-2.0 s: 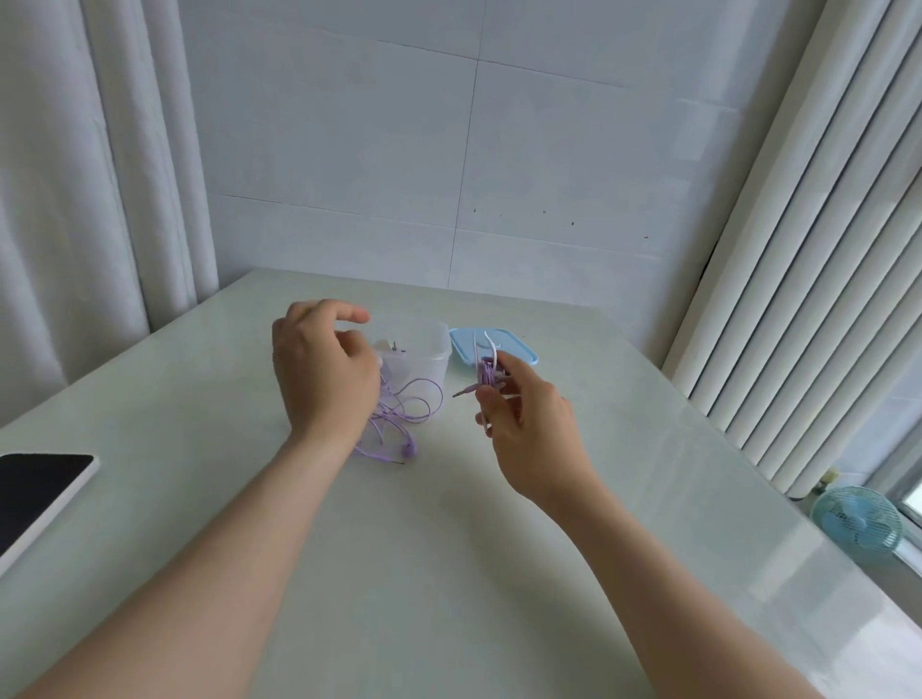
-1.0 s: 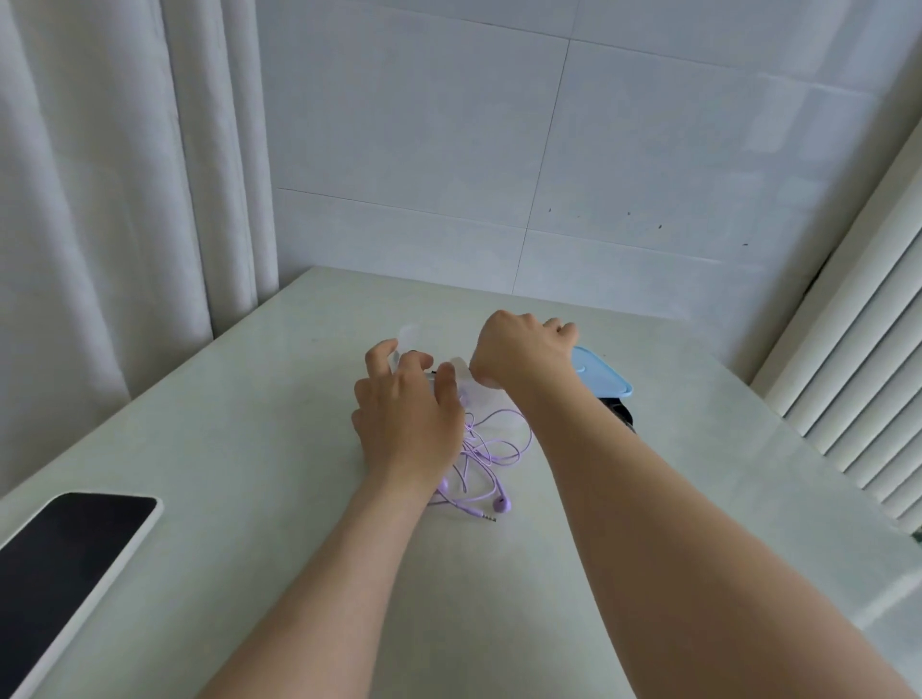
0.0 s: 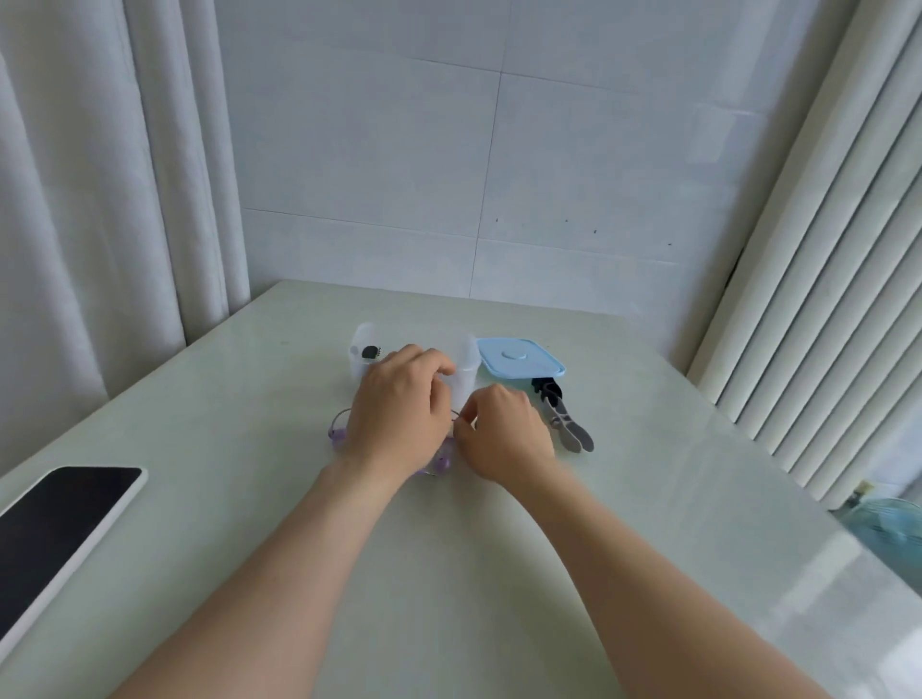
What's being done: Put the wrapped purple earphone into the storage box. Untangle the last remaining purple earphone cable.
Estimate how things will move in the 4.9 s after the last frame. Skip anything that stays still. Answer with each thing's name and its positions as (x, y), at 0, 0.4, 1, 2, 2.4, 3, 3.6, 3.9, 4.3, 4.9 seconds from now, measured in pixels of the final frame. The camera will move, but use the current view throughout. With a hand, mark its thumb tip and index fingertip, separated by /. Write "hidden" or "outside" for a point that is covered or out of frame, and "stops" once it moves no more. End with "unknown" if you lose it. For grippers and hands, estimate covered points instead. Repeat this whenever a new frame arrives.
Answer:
tangled purple earphones: (439, 458) (478, 411) (459, 447) (446, 437) (456, 426) (461, 420) (473, 404) (477, 417) (480, 420) (478, 408)
left hand: (428, 379)/(446, 378) (448, 406)/(469, 387) (473, 412)/(468, 430) (399, 379)/(397, 398) (394, 418)/(439, 430) (437, 452)/(438, 408) (439, 359)/(440, 362) (439, 342)/(435, 348) (432, 333)/(442, 351) (487, 396)/(439, 390)
right hand: (465, 417)/(468, 427) (520, 397)/(516, 407) (605, 351)/(579, 350) (571, 425)/(576, 434) (496, 438)/(479, 418) (520, 427)/(492, 418) (567, 412)/(544, 390) (584, 444)/(566, 433) (550, 429)/(535, 388) (595, 338)/(558, 362)

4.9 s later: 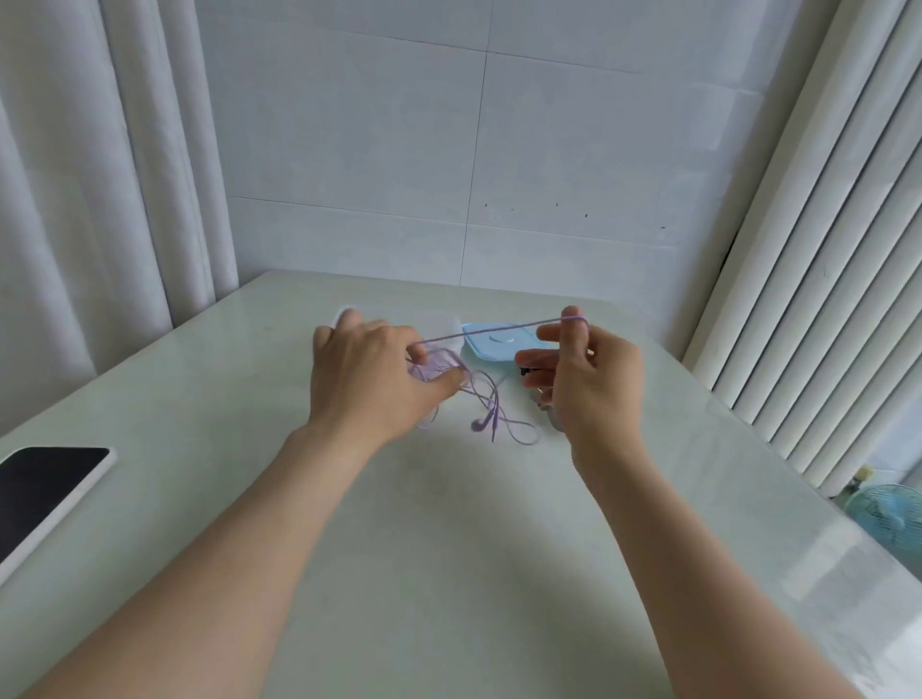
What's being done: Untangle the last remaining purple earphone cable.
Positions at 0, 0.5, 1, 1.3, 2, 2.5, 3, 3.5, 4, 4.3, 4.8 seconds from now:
tangled purple earphones: (458, 386) (432, 401) (448, 407) (462, 407) (438, 416) (465, 404) (468, 408) (475, 428) (461, 430) (450, 430) (443, 424)
left hand: (466, 373)/(418, 369) (380, 394)/(384, 345) (387, 373)/(439, 339) (452, 362)/(477, 313) (382, 365)/(439, 364) (440, 368)/(446, 374) (455, 347)/(468, 350) (438, 314)/(447, 321) (431, 306)/(422, 323) (447, 326)/(423, 348) (368, 362)/(390, 338)
right hand: (575, 312)/(539, 338) (545, 293)/(543, 337) (567, 413)/(577, 416) (481, 370)/(468, 337) (484, 426)/(487, 446) (525, 391)/(506, 400) (512, 352)/(501, 354) (489, 391)/(480, 414) (497, 393)/(454, 386) (527, 368)/(477, 363) (550, 322)/(553, 362)

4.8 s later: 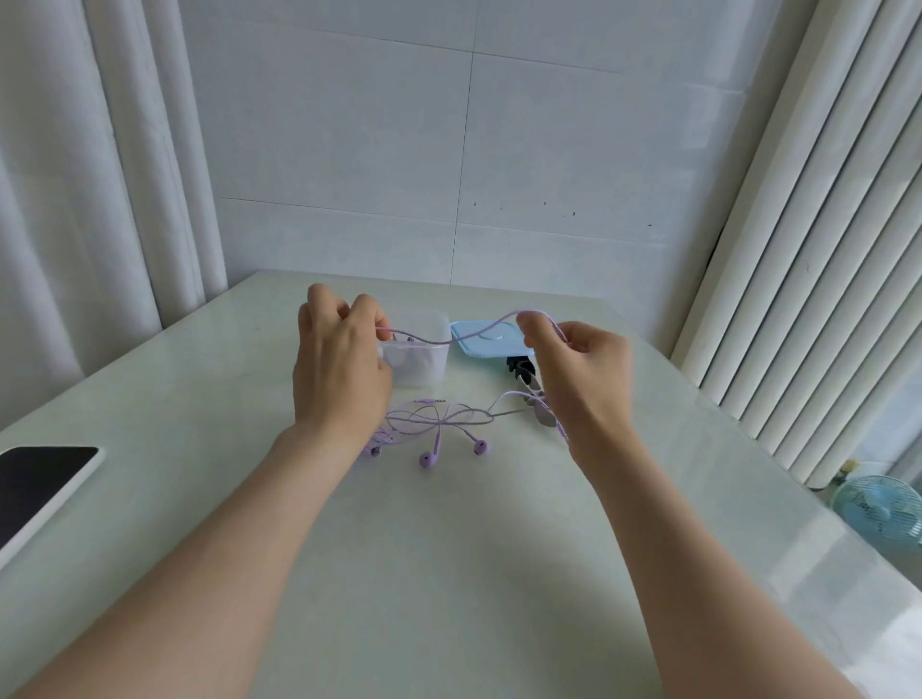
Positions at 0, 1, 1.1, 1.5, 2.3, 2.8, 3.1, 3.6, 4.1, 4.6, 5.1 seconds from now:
tangled purple earphones: (429, 419) (485, 441) (477, 433) (446, 408) (442, 402) (470, 415) (457, 417) (459, 413) (438, 390) (422, 389) (431, 393)
left hand: (355, 360)/(377, 335) (495, 443)/(470, 445) (485, 433)/(455, 435) (424, 419)/(410, 421) (383, 365)/(399, 347) (430, 380)/(438, 379) (428, 386)/(439, 366) (451, 389)/(456, 359) (415, 386)/(424, 369) (366, 384)/(410, 366) (400, 385)/(423, 374)
right hand: (532, 318)/(536, 357) (522, 414)/(534, 423) (521, 422)/(533, 428) (515, 399)/(532, 412) (549, 382)/(571, 387) (577, 380)/(548, 351) (496, 364)/(495, 388) (497, 359)/(490, 376) (584, 319)/(569, 314) (521, 357)/(516, 395) (453, 396)/(427, 402)

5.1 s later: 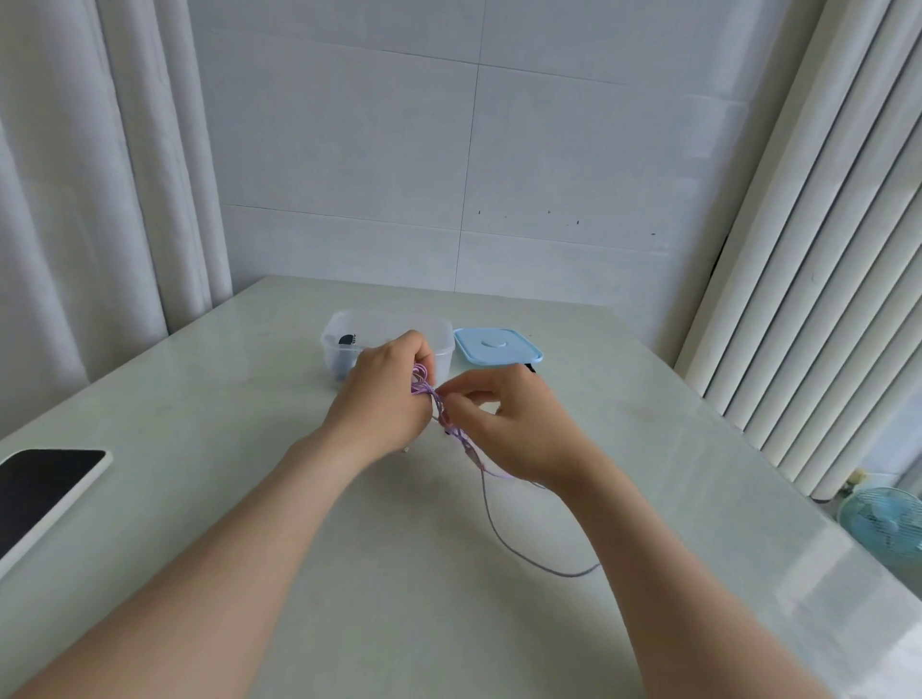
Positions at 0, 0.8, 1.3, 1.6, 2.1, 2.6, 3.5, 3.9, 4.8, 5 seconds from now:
tangled purple earphones: (434, 399) (433, 368) (462, 438) (483, 422) (458, 383) (468, 404) (435, 392) (455, 424) (420, 384) (429, 403)
left hand: (403, 391)/(426, 381) (411, 339)/(424, 362) (440, 387)/(472, 406) (469, 388)/(474, 387) (387, 370)/(402, 358) (382, 375)/(381, 343) (343, 360)/(389, 349) (479, 382)/(475, 382) (430, 388)/(427, 378) (451, 422)/(443, 395)
right hand: (455, 402)/(429, 408) (530, 381)/(520, 396) (517, 357)/(499, 366) (561, 341)/(542, 337) (598, 330)/(581, 329) (596, 346)/(581, 340) (476, 394)/(468, 403) (473, 378)/(461, 394) (536, 373)/(556, 403) (528, 416)/(524, 413)

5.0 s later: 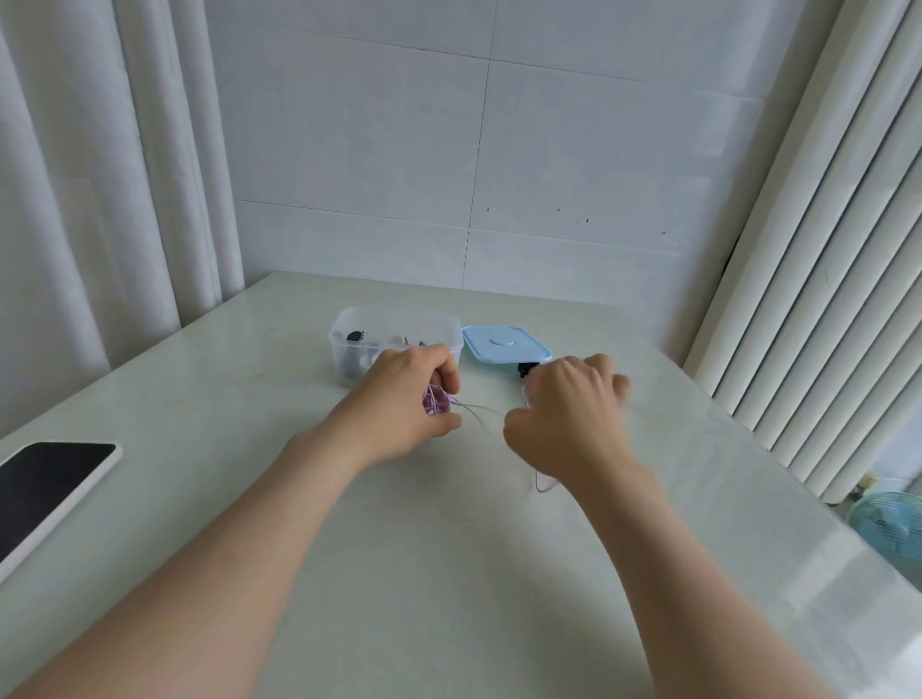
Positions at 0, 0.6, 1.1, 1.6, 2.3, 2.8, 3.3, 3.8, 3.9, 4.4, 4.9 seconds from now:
tangled purple earphones: (438, 401) (441, 388) (448, 390) (459, 382) (459, 412) (463, 416) (447, 410) (436, 397) (437, 394) (439, 384) (436, 395)
left hand: (460, 420)/(453, 393) (463, 407)/(463, 387) (467, 380)/(452, 374) (388, 368)/(415, 358) (488, 374)/(489, 392) (481, 386)/(489, 370) (461, 369)/(465, 378) (443, 354)/(445, 360) (448, 343)/(453, 357) (467, 380)/(471, 376) (455, 344)/(467, 361)
right hand: (538, 416)/(534, 412) (484, 394)/(463, 395) (484, 382)/(478, 381) (526, 364)/(513, 372) (503, 362)/(486, 375) (503, 362)/(485, 380) (517, 352)/(495, 371) (504, 366)/(487, 360) (507, 364)/(488, 363) (493, 365)/(487, 385) (509, 360)/(495, 382)

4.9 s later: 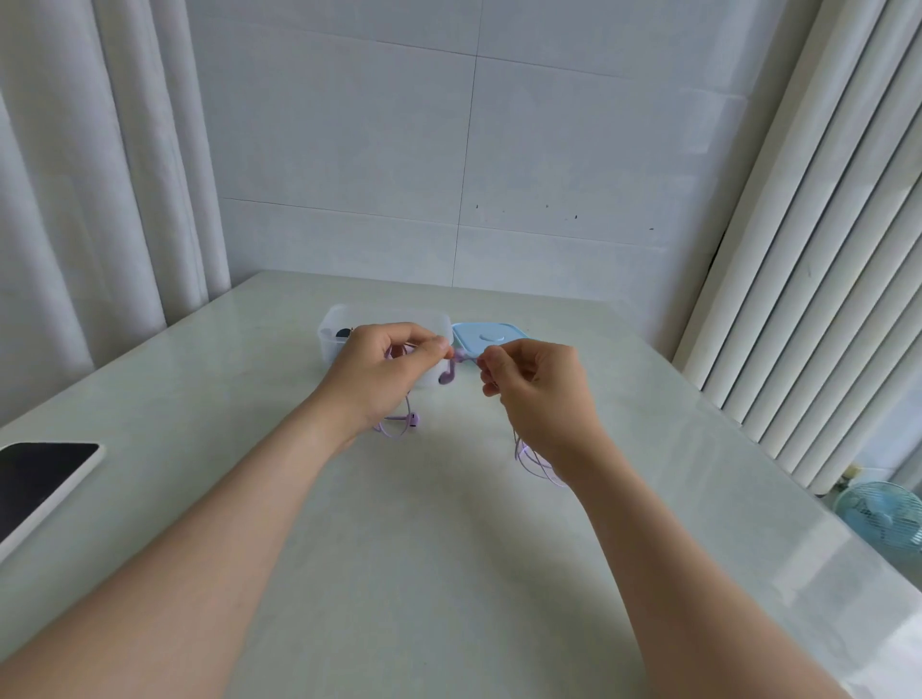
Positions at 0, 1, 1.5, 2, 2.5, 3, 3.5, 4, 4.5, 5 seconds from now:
tangled purple earphones: (425, 389) (440, 408) (435, 405) (429, 396) (426, 403) (419, 403) (430, 409) (429, 403) (429, 406) (421, 401)
left hand: (444, 338)/(455, 355) (445, 382)/(467, 385) (468, 361)/(465, 381) (459, 357)/(450, 364) (440, 345)/(428, 361) (440, 346)/(460, 365) (443, 364)/(461, 362) (442, 351)/(448, 370) (442, 351)/(445, 378) (426, 362)/(441, 358)
right hand: (498, 354)/(484, 376) (519, 354)/(500, 365) (521, 344)/(509, 356) (513, 335)/(494, 352) (526, 335)/(509, 350) (500, 364)/(481, 384) (497, 346)/(480, 361) (505, 348)/(487, 368) (496, 347)/(482, 370) (495, 356)/(479, 373)

